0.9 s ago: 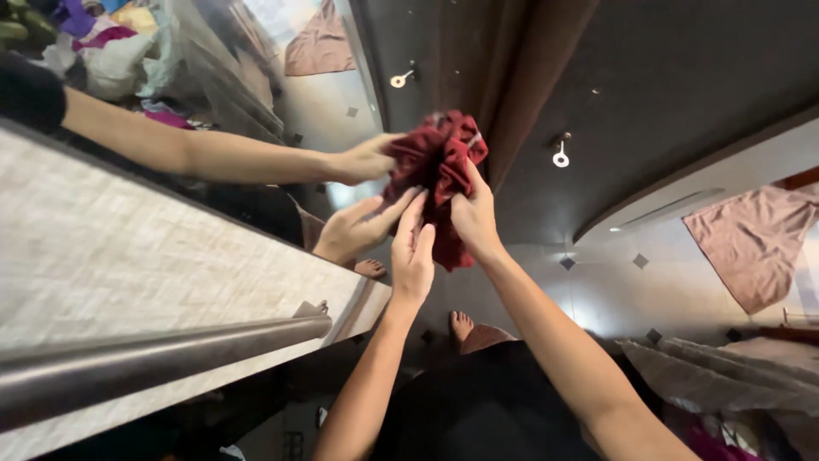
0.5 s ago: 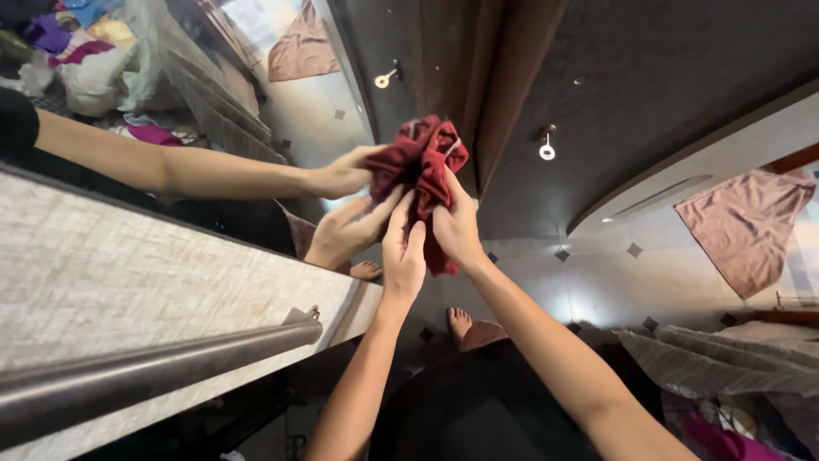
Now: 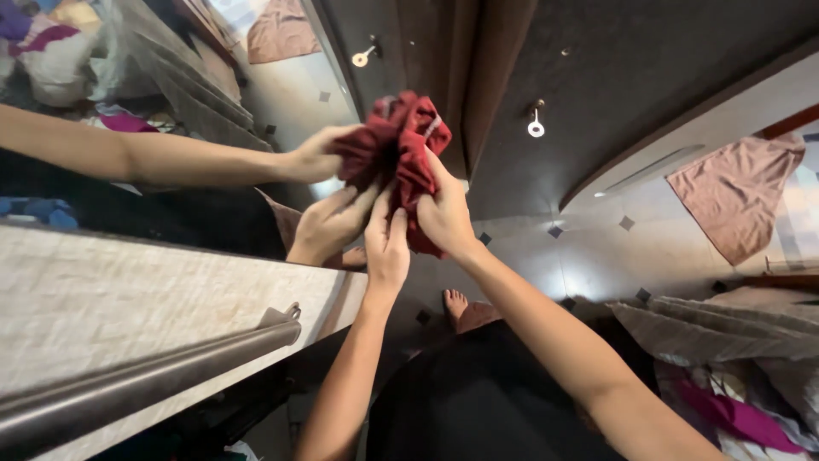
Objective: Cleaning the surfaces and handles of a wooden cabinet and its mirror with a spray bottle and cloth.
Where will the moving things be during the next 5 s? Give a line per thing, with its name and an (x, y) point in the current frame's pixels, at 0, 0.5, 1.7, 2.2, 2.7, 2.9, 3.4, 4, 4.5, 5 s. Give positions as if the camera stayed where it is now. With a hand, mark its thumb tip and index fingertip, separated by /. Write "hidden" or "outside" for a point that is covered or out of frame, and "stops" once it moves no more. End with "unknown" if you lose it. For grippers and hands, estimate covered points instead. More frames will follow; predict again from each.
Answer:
dark red cloth: (418, 156) (394, 144) (408, 138) (420, 165) (438, 176) (410, 170) (398, 158) (410, 172) (342, 219) (363, 215)
left hand: (400, 209)/(396, 179) (402, 214)/(393, 185) (373, 243)/(370, 222) (380, 259)/(382, 228) (375, 273)/(386, 259) (356, 261)/(372, 225) (256, 187)/(320, 169) (249, 153)/(290, 131) (275, 205)/(287, 183) (286, 208)/(288, 190)
right hand: (425, 190)/(411, 144) (400, 192)/(388, 142) (409, 180)/(402, 138) (409, 198)/(419, 150) (399, 200)/(405, 169) (389, 215)/(393, 165) (411, 153)/(413, 112) (437, 166)/(444, 137) (335, 229)/(338, 195) (356, 229)/(360, 201)

